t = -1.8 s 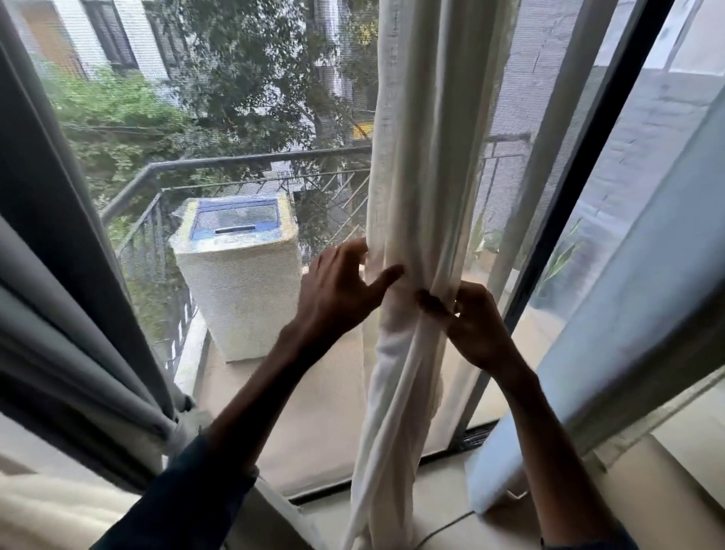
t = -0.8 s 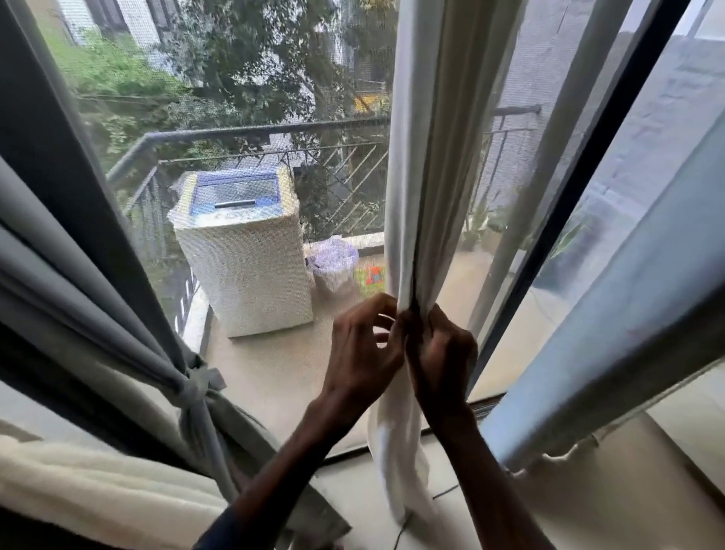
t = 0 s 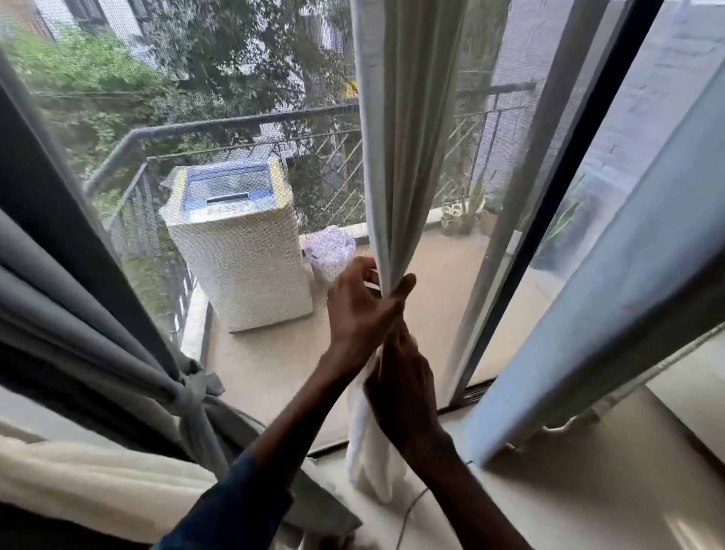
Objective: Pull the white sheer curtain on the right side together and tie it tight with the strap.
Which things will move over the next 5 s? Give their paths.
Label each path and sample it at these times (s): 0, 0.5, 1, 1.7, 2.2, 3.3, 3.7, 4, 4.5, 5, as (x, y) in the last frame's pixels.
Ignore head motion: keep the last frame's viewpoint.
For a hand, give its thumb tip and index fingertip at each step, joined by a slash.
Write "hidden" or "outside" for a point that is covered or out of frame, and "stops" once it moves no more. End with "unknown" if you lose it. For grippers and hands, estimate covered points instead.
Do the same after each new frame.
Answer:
white sheer curtain: (397, 221) (381, 229) (401, 244) (384, 254) (377, 253) (404, 260) (408, 258) (410, 258) (398, 263) (398, 270)
white fabric tie strap: hidden hidden (399, 344) (395, 348) (419, 356) (444, 329) (383, 366) (340, 393) (399, 353) (404, 373)
left hand: (415, 276)/(383, 278) (381, 267)/(364, 284) (398, 293)/(380, 305) (378, 307)/(364, 315) (375, 307)/(357, 320) (396, 330)/(372, 330) (400, 344)/(402, 329) (401, 342)/(394, 338) (388, 317)/(393, 324) (397, 331)/(392, 340)
right hand: (384, 357)/(390, 298) (411, 345)/(408, 313) (400, 344)/(401, 329) (404, 361)/(395, 362) (401, 360)/(416, 335) (471, 321)/(451, 317) (411, 319)/(408, 309) (404, 338)/(408, 327) (382, 380)/(397, 351) (396, 385)/(393, 367)

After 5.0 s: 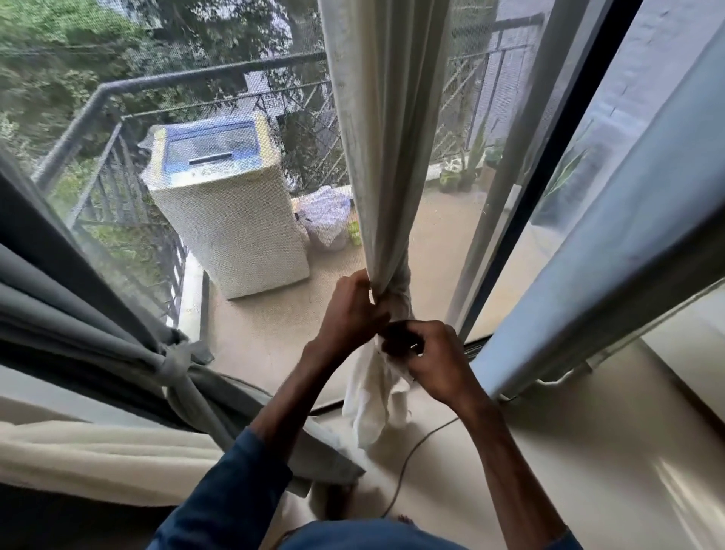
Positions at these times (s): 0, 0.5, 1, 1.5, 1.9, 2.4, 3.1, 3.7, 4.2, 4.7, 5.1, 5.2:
white sheer curtain: (386, 227) (375, 227) (377, 225) (393, 232) (381, 232) (386, 237) (375, 223) (356, 218) (365, 229) (354, 231) (366, 225) (367, 225)
white fabric tie strap: (394, 336) (405, 313) (405, 325) (417, 315) (410, 315) (358, 326) (371, 313) (367, 328) (374, 339) (369, 342) (380, 320) (375, 313)
left hand: (386, 292)/(381, 302) (380, 284)/(375, 296) (383, 287)/(383, 302) (392, 328)/(398, 316) (383, 322)/(388, 317) (389, 333)/(392, 318) (369, 303)/(364, 306) (359, 289)/(347, 293) (363, 315)/(368, 315) (341, 312)/(349, 316) (355, 313)/(353, 319) (356, 310)/(350, 319)
right hand: (386, 348)/(383, 330) (425, 311)/(424, 302) (428, 323)/(427, 320) (419, 306)/(417, 301) (422, 307)/(420, 303) (377, 311)/(385, 303) (370, 349)/(375, 319) (367, 335)/(360, 320) (388, 341)/(399, 366) (386, 350)/(389, 354) (399, 315)/(401, 322) (386, 312)/(388, 311)

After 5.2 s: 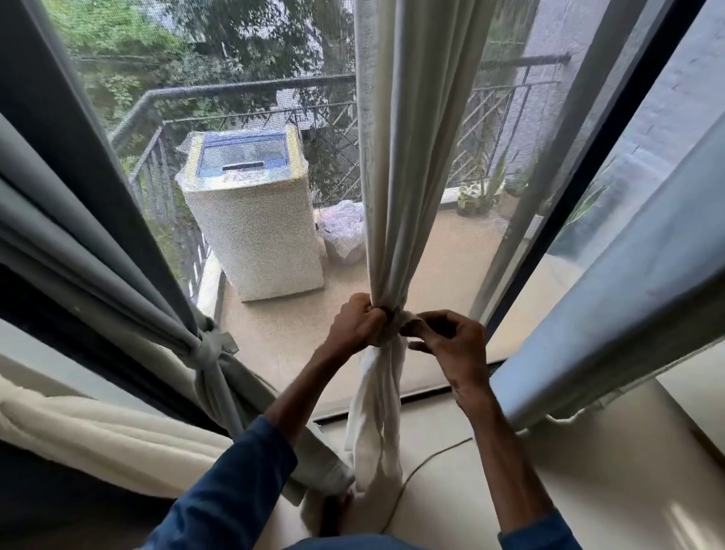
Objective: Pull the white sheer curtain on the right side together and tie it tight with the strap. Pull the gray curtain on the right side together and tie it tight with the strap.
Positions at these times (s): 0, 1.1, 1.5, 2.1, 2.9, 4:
white fabric tie strap: (400, 322) (382, 329) (384, 324) (391, 329) (390, 335) (391, 319)
left hand: (382, 317)/(376, 325) (372, 310)/(373, 321) (374, 313)/(380, 326) (382, 314)/(372, 330) (375, 306)/(378, 312) (490, 389)/(489, 401)
right hand: (411, 321)/(413, 321) (390, 325)/(386, 315) (387, 325)/(380, 312) (393, 344)/(395, 337) (391, 358)/(397, 359) (524, 393)/(516, 393)

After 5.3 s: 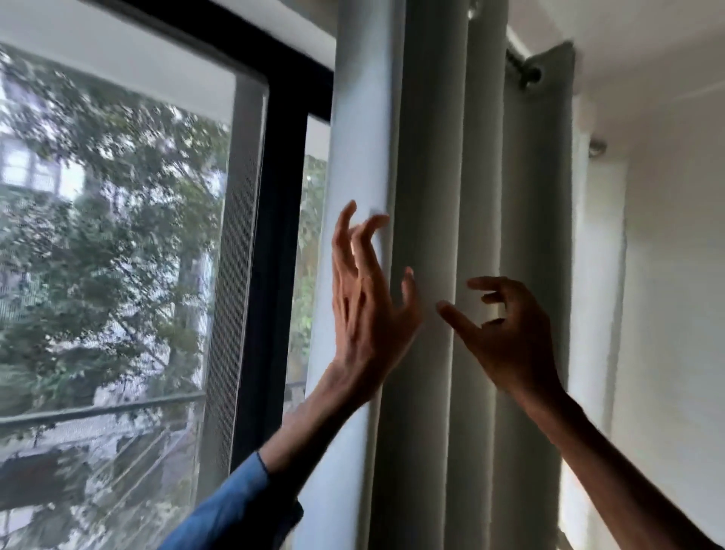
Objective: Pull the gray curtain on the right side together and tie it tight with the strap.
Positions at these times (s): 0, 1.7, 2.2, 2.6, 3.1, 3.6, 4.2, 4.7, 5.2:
gray eyelet curtain: (436, 295) (471, 219) (467, 215) (517, 223) (469, 218) (489, 227) (460, 235) (484, 240) (488, 244)
left hand: (402, 275)/(383, 226) (455, 116)/(466, 80) (452, 109)/(412, 83) (511, 101)/(487, 121) (425, 90)/(402, 39) (464, 93)/(465, 70) (415, 122)/(432, 97) (458, 156)/(492, 111) (451, 158)/(491, 113)
right hand: (442, 307)/(471, 282) (501, 155)/(513, 160) (494, 145)/(499, 153) (506, 150)/(497, 172) (499, 153)/(504, 159) (490, 158)/(493, 164) (449, 105)/(445, 103) (486, 178)/(492, 142) (487, 165)/(475, 155)

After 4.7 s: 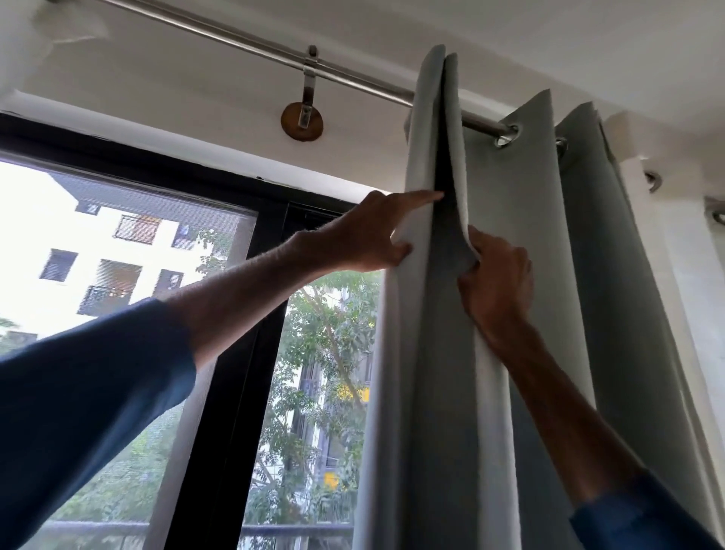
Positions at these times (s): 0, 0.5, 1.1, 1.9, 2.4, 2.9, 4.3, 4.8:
gray eyelet curtain: (481, 352) (486, 358) (482, 374) (486, 368) (452, 375) (462, 381) (428, 367) (441, 373)
left hand: (407, 247)/(441, 191) (405, 250)/(448, 193) (428, 260)/(422, 268) (400, 278)/(424, 248) unknown
right hand: (472, 268)/(471, 225) (452, 253)/(439, 243) (448, 277)/(438, 277) (509, 270)/(514, 266) (414, 234)/(410, 228) (443, 278)/(434, 267) (421, 232)/(419, 230) (446, 279)/(440, 284)

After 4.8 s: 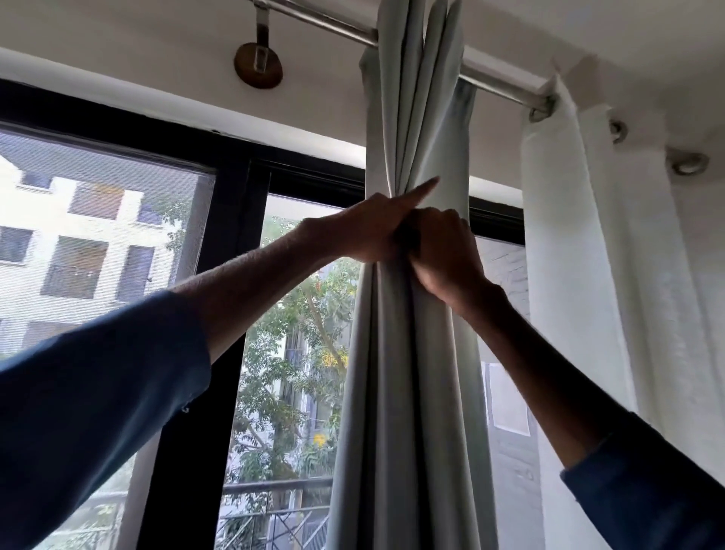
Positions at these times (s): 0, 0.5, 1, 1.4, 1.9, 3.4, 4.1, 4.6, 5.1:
gray eyelet curtain: (411, 323) (420, 322) (430, 329) (408, 336) (414, 345) outside outside outside outside
left hand: (402, 237)/(434, 169) (386, 212)/(413, 188) (403, 247)/(430, 196) (404, 246)/(430, 225) (421, 240)/(429, 220) outside outside outside outside
right hand: (415, 230)/(409, 236) (449, 222)/(457, 234) (463, 250)/(468, 233) (410, 233)/(407, 239) (417, 275)/(415, 258) outside outside outside outside

